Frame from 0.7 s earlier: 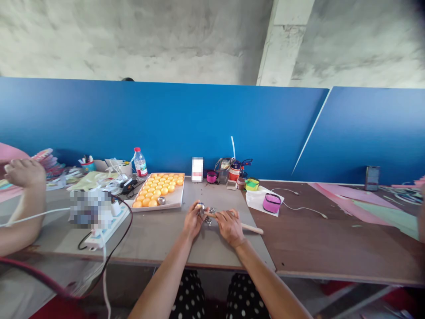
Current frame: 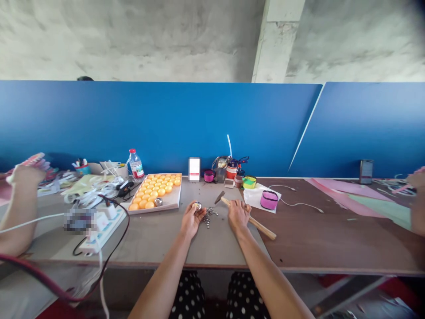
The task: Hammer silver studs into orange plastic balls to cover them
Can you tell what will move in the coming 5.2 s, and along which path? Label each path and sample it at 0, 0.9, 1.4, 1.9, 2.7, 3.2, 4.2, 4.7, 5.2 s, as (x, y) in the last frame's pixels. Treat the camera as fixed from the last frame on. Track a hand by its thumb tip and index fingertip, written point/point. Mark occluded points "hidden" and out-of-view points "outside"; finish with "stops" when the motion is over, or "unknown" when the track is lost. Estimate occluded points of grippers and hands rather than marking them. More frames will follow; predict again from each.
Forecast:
left hand: (196, 204)/(196, 201) (198, 205)/(198, 201) (199, 205)/(198, 200) (201, 207)/(200, 201) (206, 208)/(205, 203) stops
right hand: (231, 205)/(229, 206) (223, 216)/(223, 219) (222, 210)/(218, 210) (210, 208)/(208, 207) (209, 212)/(208, 212) (209, 212)/(208, 212) (211, 211)/(211, 211) (212, 209)/(213, 212) (215, 207)/(214, 210)

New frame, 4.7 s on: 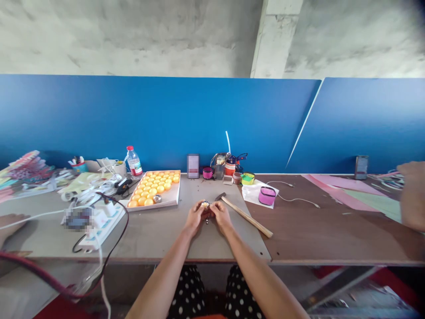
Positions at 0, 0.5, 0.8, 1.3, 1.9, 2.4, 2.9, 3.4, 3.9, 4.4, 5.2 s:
wooden-handled hammer: (245, 215) (245, 215) (245, 215) (245, 215) (226, 214) (227, 213) (226, 212) (227, 212) (227, 213) (227, 213) (236, 209)
orange ball partly covered in silver studs: (205, 206) (202, 205) (199, 204) (198, 204) stops
left hand: (206, 204)/(206, 201) (205, 204)/(203, 202) (201, 201)/(202, 203) (200, 201)/(200, 203) (195, 201)/(196, 201) stops
right hand: (211, 205)/(212, 208) (214, 204)/(213, 207) (220, 202)/(218, 201) (233, 208)/(235, 209) (218, 212)/(217, 212) (220, 210)/(219, 210) (221, 209)/(219, 209) (221, 209)/(219, 207) (220, 209)/(219, 208) (220, 210)/(218, 208) (227, 206)/(226, 204)

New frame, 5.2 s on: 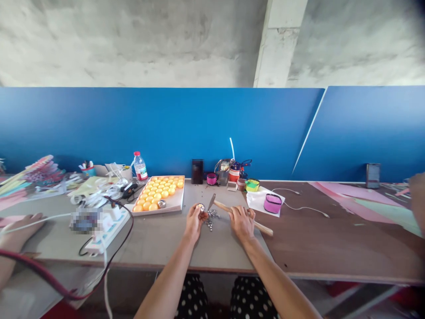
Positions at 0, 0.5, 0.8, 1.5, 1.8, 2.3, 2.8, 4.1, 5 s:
wooden-handled hammer: (241, 216) (246, 221) (244, 218) (242, 208) stops
left hand: (200, 205)/(200, 205) (206, 217)/(209, 209) (207, 219)/(209, 211) (201, 193)/(196, 188) (201, 175)/(188, 173) (202, 172)/(189, 170) (202, 172)/(189, 169) (196, 171)/(187, 169) (195, 176)/(192, 170)
right hand: (231, 212)/(231, 211) (235, 215)/(237, 217) (229, 208)/(228, 203) (224, 191)/(221, 190) (223, 190)/(220, 189) (222, 189)/(219, 189) (222, 190)/(219, 191) (221, 192)/(218, 194) (221, 193)/(218, 195)

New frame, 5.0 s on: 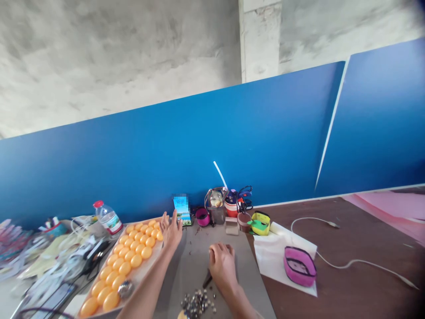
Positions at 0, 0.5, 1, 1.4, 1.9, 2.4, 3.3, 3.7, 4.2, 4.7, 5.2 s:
left hand: (180, 219)/(176, 210) (175, 206)/(166, 196) (180, 222)/(174, 212) (185, 225)/(182, 214) (185, 227)/(183, 216) (186, 231)/(185, 222) (184, 227)/(180, 215) (185, 230)/(184, 221) (184, 228)/(180, 216) (183, 225)/(179, 214) (186, 229)/(188, 219)

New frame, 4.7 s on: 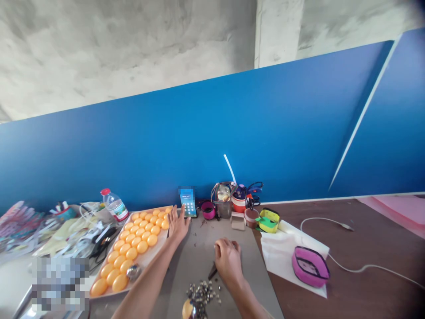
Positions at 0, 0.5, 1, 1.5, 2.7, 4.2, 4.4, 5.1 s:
orange ball partly covered in silver studs: (190, 309) (190, 309) (190, 309) (190, 309) (183, 271) (186, 268) (187, 270) (190, 274)
left hand: (187, 217)/(183, 205) (191, 221)/(192, 211) (190, 217)/(189, 206) (184, 262)/(185, 243) (187, 281)/(188, 261) (181, 271)/(189, 260) (183, 273)/(191, 261) (186, 278)/(194, 265)
right hand: (220, 245)/(216, 248) (220, 245)/(216, 249) (219, 245)/(215, 249) (220, 245)/(216, 249) (203, 259)/(199, 261) (206, 286)/(201, 292) (207, 285)/(203, 288) (199, 283)/(201, 283)

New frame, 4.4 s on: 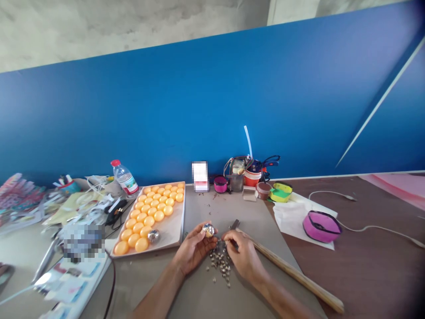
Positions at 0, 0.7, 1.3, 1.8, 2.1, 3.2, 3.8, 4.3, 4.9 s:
wooden-handled hammer: (282, 265) (282, 265) (282, 265) (282, 265) (282, 265) (284, 265) (257, 256) (257, 254) (258, 249)
orange ball partly covered in silver studs: (208, 230) (212, 233) (214, 235) (214, 236) (215, 237) (206, 227) (209, 231) stops
left hand: (206, 232)/(211, 223) (211, 235)/(215, 226) (214, 240)/(216, 228) (214, 241)/(216, 229) (214, 242)/(216, 230) (202, 229)/(207, 224) stops
right hand: (228, 242)/(225, 244) (223, 239)/(223, 240) (221, 243)/(221, 244) (222, 241)/(222, 244) (222, 240)/(224, 243) (244, 234)/(238, 227) (226, 255)/(216, 246) (228, 251)/(218, 242) (229, 238)/(222, 233)

